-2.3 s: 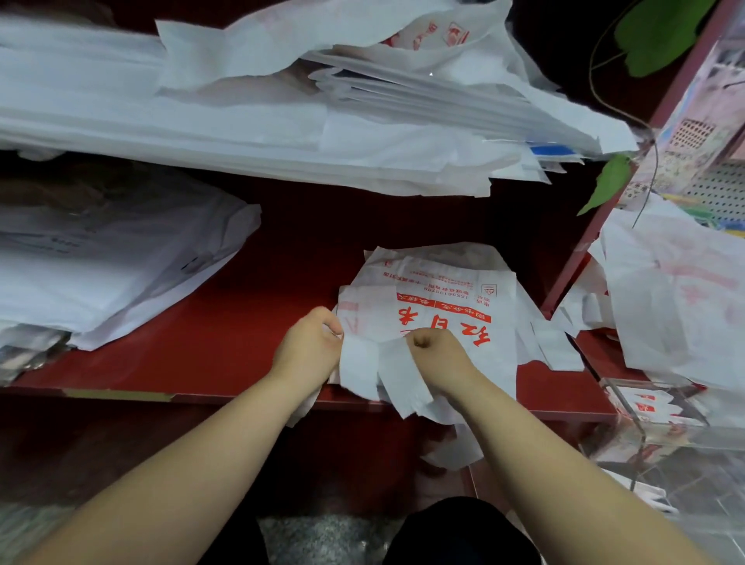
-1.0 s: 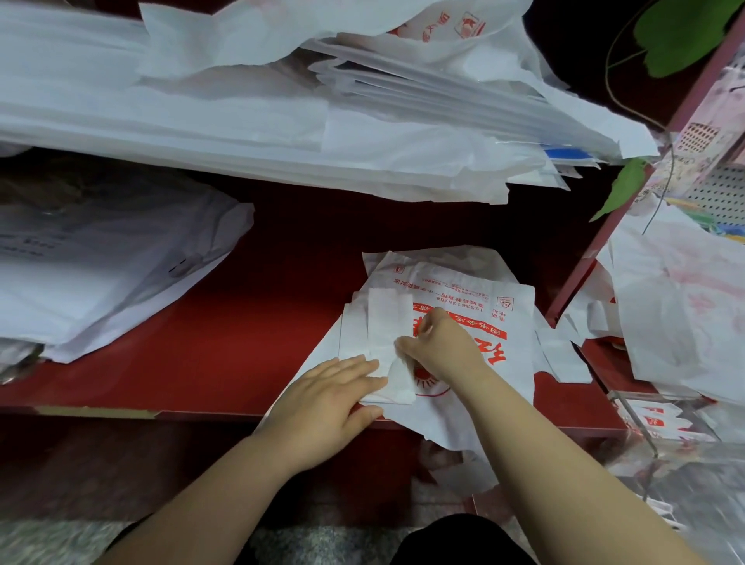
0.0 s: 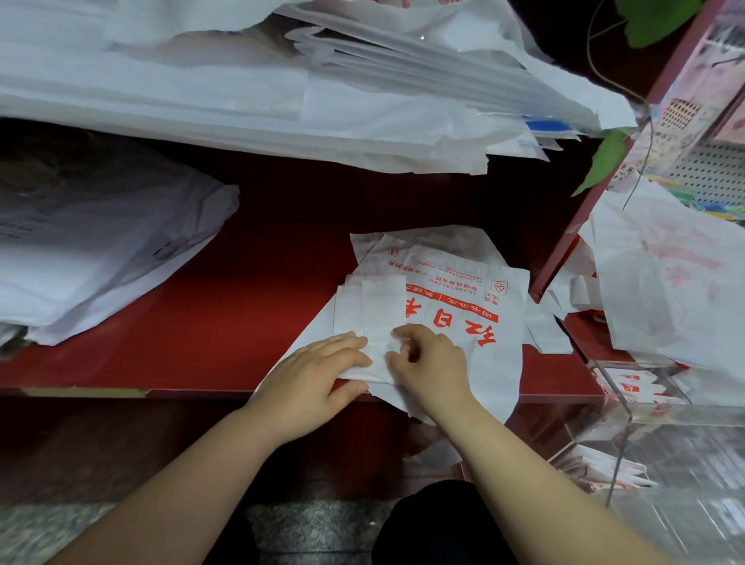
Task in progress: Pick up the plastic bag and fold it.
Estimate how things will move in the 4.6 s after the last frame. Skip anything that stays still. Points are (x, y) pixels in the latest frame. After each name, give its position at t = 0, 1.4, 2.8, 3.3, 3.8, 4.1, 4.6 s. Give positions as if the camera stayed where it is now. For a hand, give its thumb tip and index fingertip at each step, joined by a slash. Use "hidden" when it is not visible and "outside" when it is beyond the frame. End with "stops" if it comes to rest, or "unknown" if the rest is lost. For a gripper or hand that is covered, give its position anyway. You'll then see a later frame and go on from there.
white plastic bag with red print: (370, 326) (364, 320) (347, 337) (362, 348) (356, 345) (339, 339) (350, 340)
left hand: (367, 386)/(378, 349) (354, 371)/(353, 341) (316, 323)/(299, 306) (348, 390)/(357, 335) (331, 362)/(321, 334) (323, 352)/(295, 312) (344, 349)/(334, 306)
right hand: (390, 341)/(391, 319) (394, 358)/(391, 368) (386, 311)/(387, 330) (390, 379)/(385, 381) (385, 350)/(401, 374) (378, 327)/(375, 339) (378, 326)/(380, 312)

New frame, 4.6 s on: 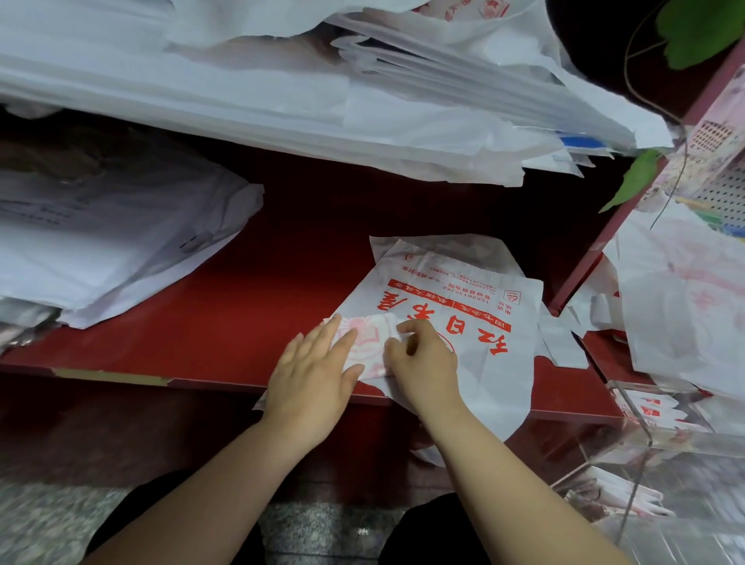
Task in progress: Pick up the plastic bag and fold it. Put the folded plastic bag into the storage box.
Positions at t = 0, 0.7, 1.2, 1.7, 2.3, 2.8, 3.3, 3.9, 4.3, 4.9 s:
white plastic bag with red print: (368, 344) (371, 341) (357, 343) (359, 331) (450, 283) (647, 380) (690, 477) (653, 465) (645, 479) (633, 480)
left hand: (362, 352)/(354, 309) (364, 356)/(359, 312) (358, 353)/(339, 303) (364, 360)/(358, 297) (416, 302)/(428, 305) (555, 394)/(582, 412) (657, 508)/(664, 439) (649, 511)/(674, 456) (647, 512)/(679, 459) (646, 511)/(673, 457)
right hand: (396, 332)/(398, 318) (403, 309)/(399, 305) (361, 362)/(358, 324) (385, 329)/(366, 319) (451, 312)/(468, 270) (652, 395)/(663, 391) (737, 507)/(715, 497) (690, 482)/(678, 471) (652, 469)/(658, 488) (645, 483)/(639, 457)

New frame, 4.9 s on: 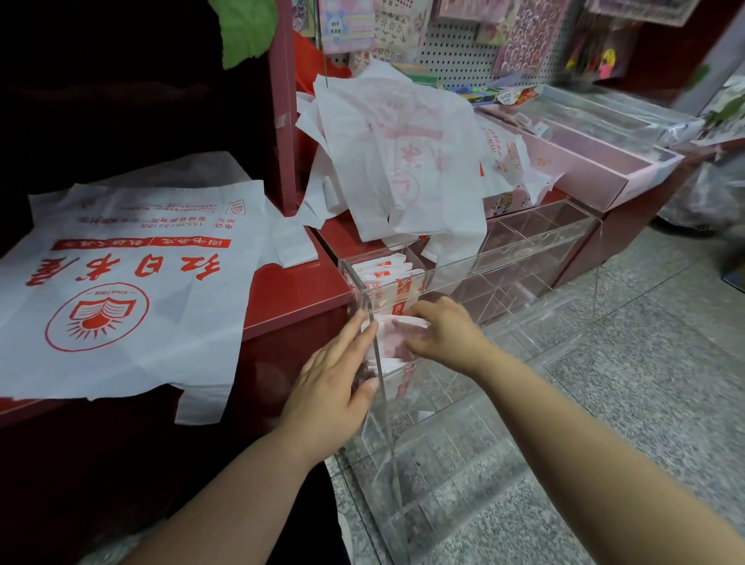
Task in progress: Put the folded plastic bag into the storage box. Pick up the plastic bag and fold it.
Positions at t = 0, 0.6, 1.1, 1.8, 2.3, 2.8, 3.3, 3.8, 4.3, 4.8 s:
white plastic bag with red print: (398, 338) (397, 341) (394, 352) (383, 348) stops
white plastic bag with red print: (130, 283) (130, 283) (130, 283) (130, 283) (74, 311) (69, 312) outside outside outside outside
left hand: (381, 365)/(376, 308) (382, 368)/(380, 310) (379, 365)/(372, 307) (225, 357)/(246, 342) (28, 345)/(29, 344) outside outside (13, 459)/(36, 401) outside outside
right hand: (402, 336)/(398, 316) (411, 328)/(405, 310) (399, 332)/(387, 323) (401, 321)/(388, 310) (187, 268)/(198, 245) (212, 256)/(219, 232) (80, 272)/(82, 240) (35, 376)/(86, 294) (156, 291)/(176, 246) (67, 391)/(93, 371)

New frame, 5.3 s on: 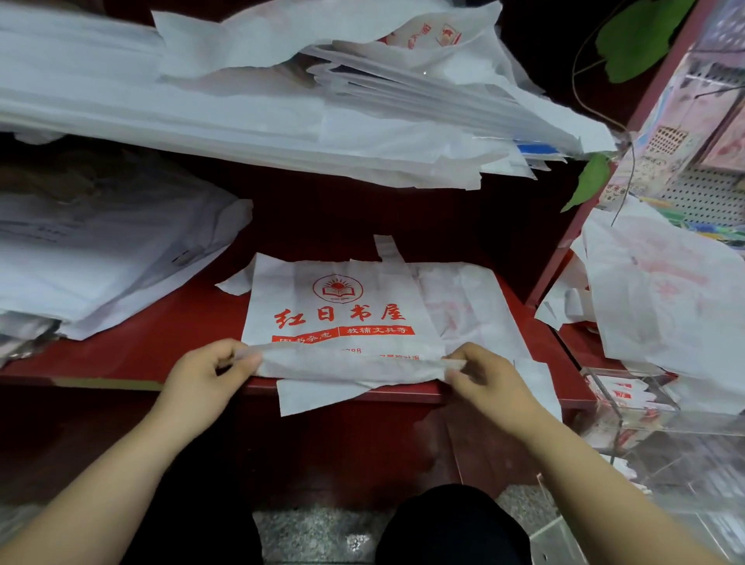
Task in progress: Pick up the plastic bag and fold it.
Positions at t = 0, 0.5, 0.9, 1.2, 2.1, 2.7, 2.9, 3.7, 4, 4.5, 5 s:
white plastic bag with red print: (341, 320) (329, 307) (323, 303) (318, 302) (340, 311) (334, 311) (337, 310) (274, 328) (292, 346) (362, 357) (351, 333)
left hand: (256, 354)/(259, 370) (248, 322)/(233, 345) (242, 318)/(235, 324) (240, 320)/(232, 333) (296, 324)/(281, 294) (363, 365)/(346, 310) (325, 381)/(313, 302) (246, 400)/(243, 385) (328, 420)/(336, 383) (255, 425)/(284, 397) (207, 307)/(194, 294)
right hand: (442, 369)/(448, 373) (438, 332)/(436, 336) (434, 331)/(426, 321) (404, 321)/(413, 331) (428, 331)/(431, 321) (378, 362)/(380, 368) (422, 355)/(420, 322) (312, 384)/(303, 393) (374, 357)/(362, 359) (441, 394)/(427, 385) (437, 349)/(438, 368)

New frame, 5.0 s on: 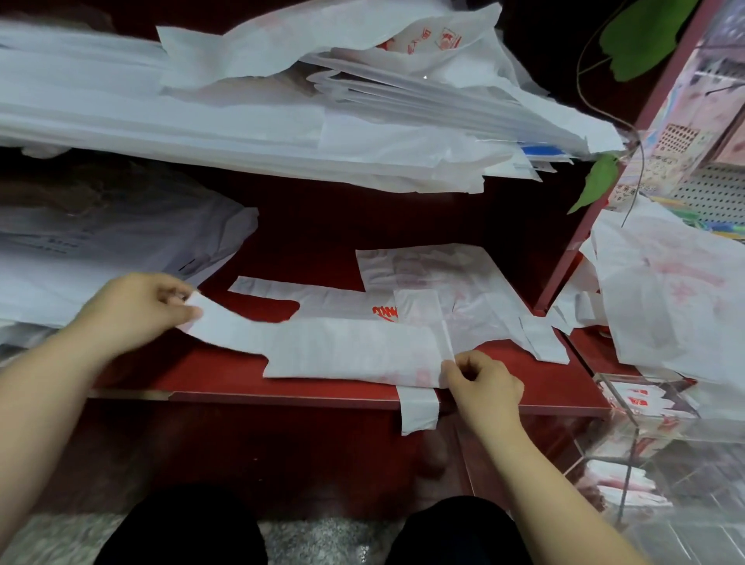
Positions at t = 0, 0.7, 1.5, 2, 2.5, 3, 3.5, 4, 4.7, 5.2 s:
white plastic bag with red print: (355, 340) (354, 334) (358, 333) (365, 332) (356, 332) (360, 339) (357, 337) (357, 342) (353, 343) (320, 350)
left hand: (211, 315)/(199, 303) (403, 360)/(403, 323) (349, 325)/(342, 300) (360, 340)/(358, 307) (407, 340)/(414, 329) (448, 375)/(455, 337) (429, 389)/(430, 380) (403, 382)/(394, 388) (400, 387)/(387, 383) (387, 342)/(390, 312)
right hand: (444, 355)/(445, 375) (455, 343)/(452, 335) (426, 355)/(418, 345) (412, 393)/(402, 336) (427, 359)/(421, 346) (445, 334)/(462, 339) (430, 343)/(440, 335) (445, 352)/(436, 359) (422, 377)/(420, 382) (414, 386)/(401, 375)

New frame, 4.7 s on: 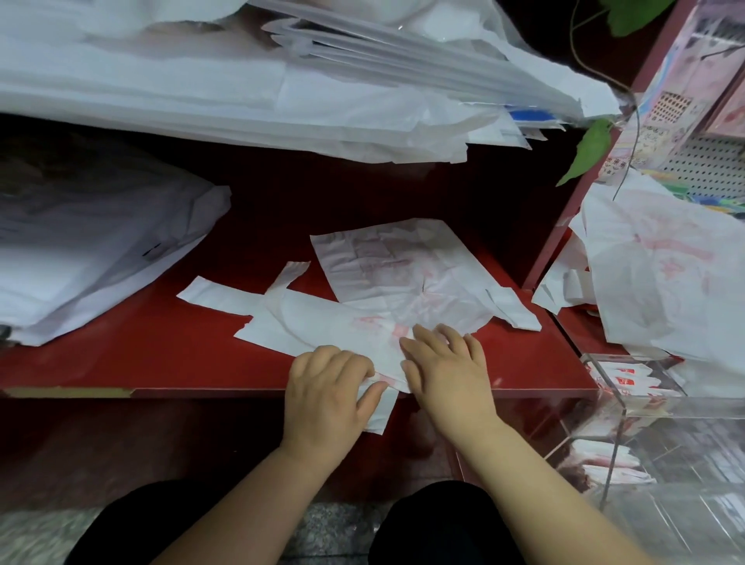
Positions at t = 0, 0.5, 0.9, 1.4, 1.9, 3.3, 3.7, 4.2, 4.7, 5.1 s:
white plastic bag with red print: (332, 330) (297, 338) (305, 346) (291, 347) (316, 350) (307, 330) (347, 352) (354, 362) (357, 344) (365, 337)
left hand: (381, 375)/(368, 371) (369, 327)/(372, 295) (251, 340)/(224, 307) (381, 316)/(382, 280) (337, 381)/(322, 328) (282, 388)/(273, 411) (286, 423)/(315, 409) (320, 414)/(332, 397) (321, 379)/(353, 379) (343, 339)/(357, 285)
right hand: (405, 364)/(403, 368) (397, 373)/(383, 362) (403, 376)/(384, 360) (399, 366)/(374, 366) (378, 377)/(381, 339) (373, 319)/(354, 288) (365, 408)/(357, 383) (375, 416)/(368, 396) (378, 365)/(372, 375) (372, 338)/(377, 313)

